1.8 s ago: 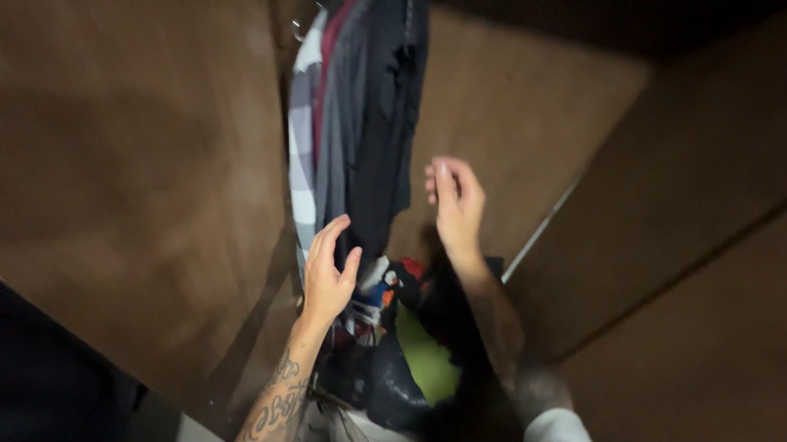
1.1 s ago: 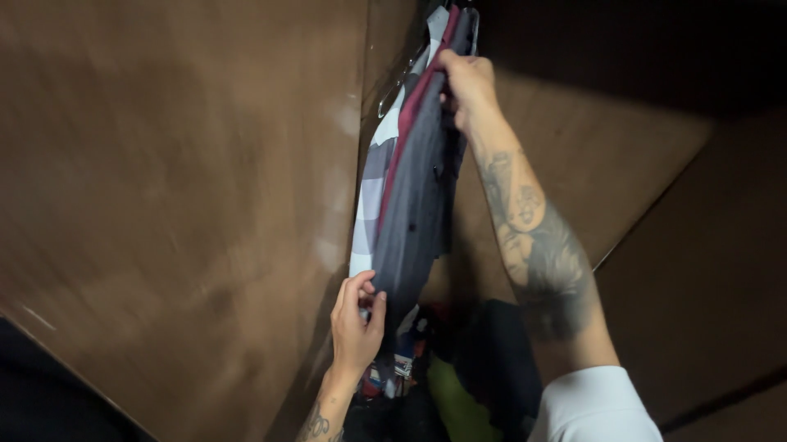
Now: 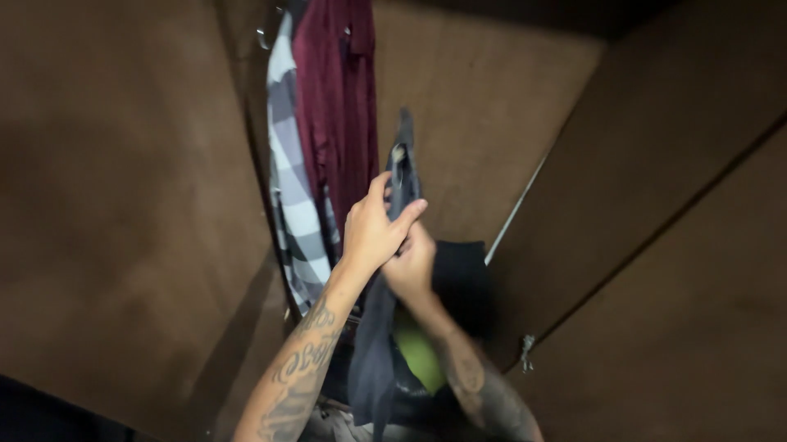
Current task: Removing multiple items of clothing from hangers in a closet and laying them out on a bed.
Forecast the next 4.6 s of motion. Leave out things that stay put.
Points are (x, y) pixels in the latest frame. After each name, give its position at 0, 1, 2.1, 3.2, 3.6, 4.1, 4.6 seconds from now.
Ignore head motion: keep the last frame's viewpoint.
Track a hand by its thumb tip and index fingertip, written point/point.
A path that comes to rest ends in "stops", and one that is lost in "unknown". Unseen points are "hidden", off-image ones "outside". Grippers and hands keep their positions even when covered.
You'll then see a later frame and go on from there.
dark gray shirt: (381, 295) (415, 353) outside outside outside outside outside
black hanger with tan band: (401, 160) (484, 277) outside outside outside outside outside
left hand: (421, 203)/(391, 174) (451, 289)/(462, 277) outside outside outside outside outside
right hand: (374, 236)/(385, 233) (499, 313)/(536, 308) outside outside outside outside outside

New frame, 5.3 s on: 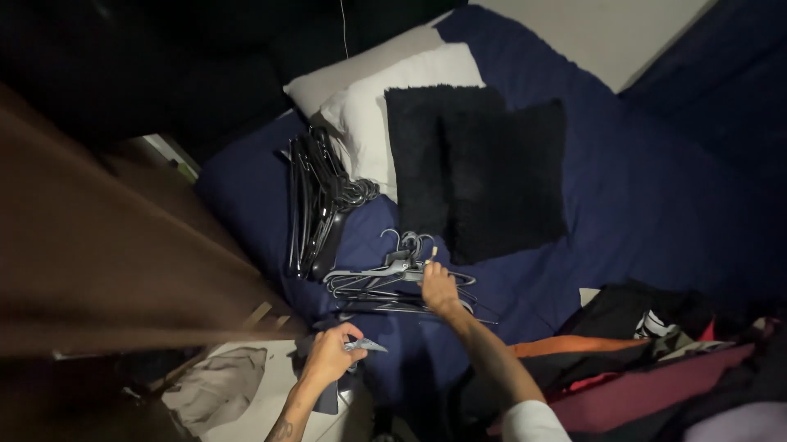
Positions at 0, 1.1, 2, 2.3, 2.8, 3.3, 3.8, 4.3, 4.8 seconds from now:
dark gray shirt: (334, 374) (338, 357) outside outside outside outside outside outside outside
left hand: (365, 352)/(362, 341) (341, 368)/(344, 367) outside outside outside/(234, 428) outside/(323, 430) outside outside outside
right hand: (418, 281)/(429, 262) (411, 283)/(423, 256) outside outside outside outside outside outside outside

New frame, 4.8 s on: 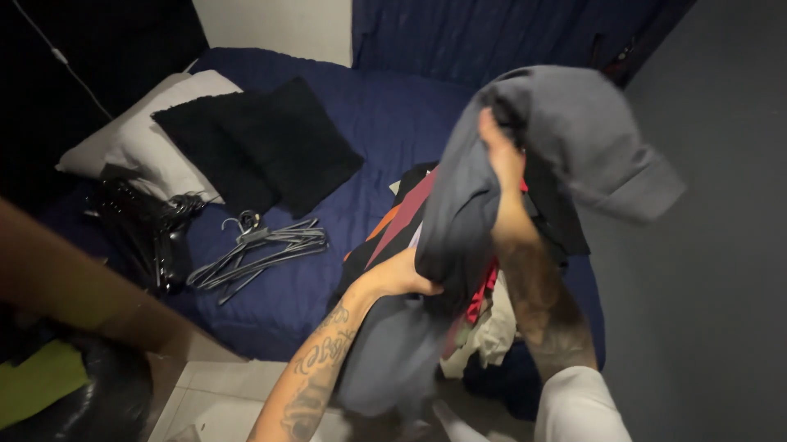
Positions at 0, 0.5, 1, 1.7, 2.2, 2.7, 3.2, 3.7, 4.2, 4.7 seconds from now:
dark gray shirt: (461, 221) (474, 203) (459, 219) (467, 225) (467, 225) (467, 225) (467, 225) (467, 225) hidden hidden
left hand: (450, 295)/(449, 267) (444, 259)/(416, 244) (478, 250)/(461, 211) (470, 262)/(461, 220) (475, 265)/(467, 224) (480, 252)/(463, 213) (352, 282)/(299, 249) outside outside outside
right hand: (488, 102)/(491, 122) (514, 102)/(523, 127) (447, 159)/(458, 152) (461, 180)/(480, 171) (471, 178)/(485, 172) (473, 161)/(485, 155) (339, 170)/(342, 149) (72, 329)/(57, 300) outside outside

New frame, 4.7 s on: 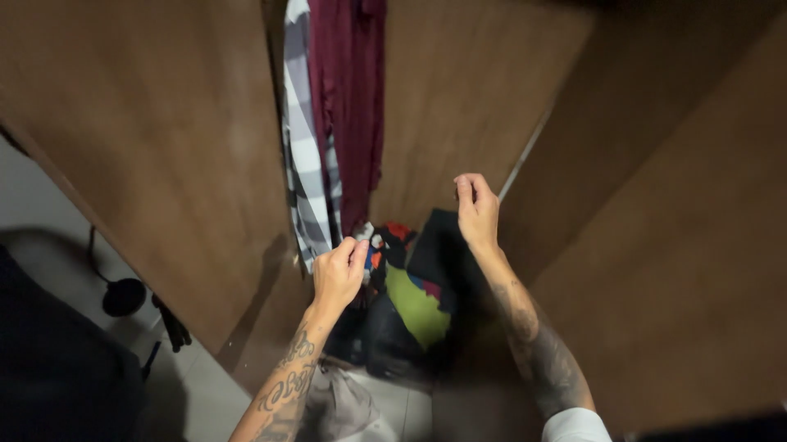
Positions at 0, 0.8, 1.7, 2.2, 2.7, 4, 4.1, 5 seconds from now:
maroon shirt: (348, 98) (335, 55) (367, 69) (426, 214) (481, 334) outside outside outside
black plastic hanger: hidden hidden outside (486, 91) (559, 234) outside outside outside
left hand: (365, 244)/(357, 259) (333, 165)/(322, 190) (333, 163)/(320, 187) (384, 162)/(383, 161) (492, 236)/(496, 220) outside outside (568, 428)/(576, 441)
right hand: (464, 179)/(456, 181) outside (400, 11)/(401, 3) (489, 212)/(487, 196) (562, 373)/(557, 326) outside outside outside

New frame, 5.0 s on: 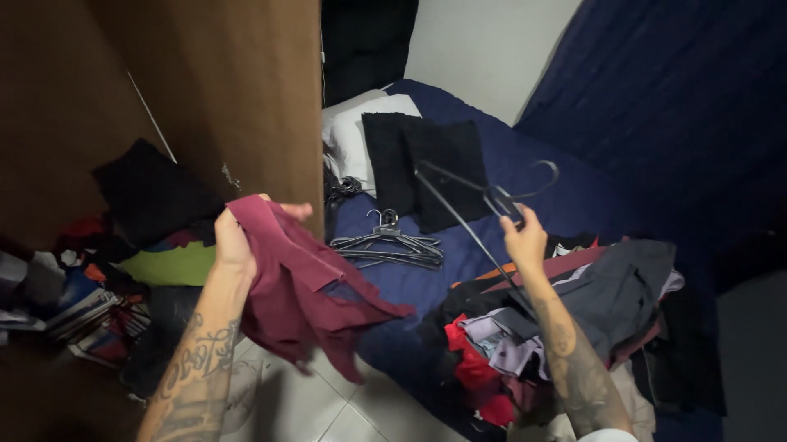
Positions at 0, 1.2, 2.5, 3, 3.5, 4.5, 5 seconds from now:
maroon shirt: (301, 282) (353, 268) (377, 278) (489, 286) (640, 306) (594, 298) (574, 305)
black plastic hanger: (500, 206) (392, 244) hidden hidden hidden hidden hidden
left hand: (273, 210)/(283, 212) (347, 226)/(351, 232) (386, 237)/(400, 217) (439, 363)/(456, 320) (583, 406)/(577, 371) (547, 318)/(530, 305) (590, 333)/(567, 291)
right hand: (505, 218)/(516, 206) (400, 251)/(401, 235) (373, 287)/(372, 280) (541, 227)/(540, 215) (740, 228)/(703, 207) (716, 252)/(700, 255) (607, 264)/(621, 257)

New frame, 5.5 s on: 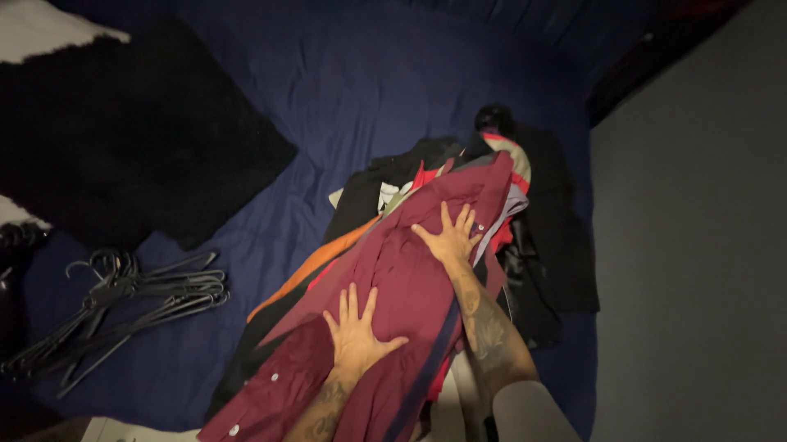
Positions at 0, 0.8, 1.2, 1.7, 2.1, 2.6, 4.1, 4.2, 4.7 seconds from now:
left hand: (407, 342)/(373, 288) (360, 370)/(313, 311) outside outside outside unknown
right hand: (413, 226)/(446, 202) (393, 213)/(414, 198) (123, 362)/(131, 337) outside outside unknown

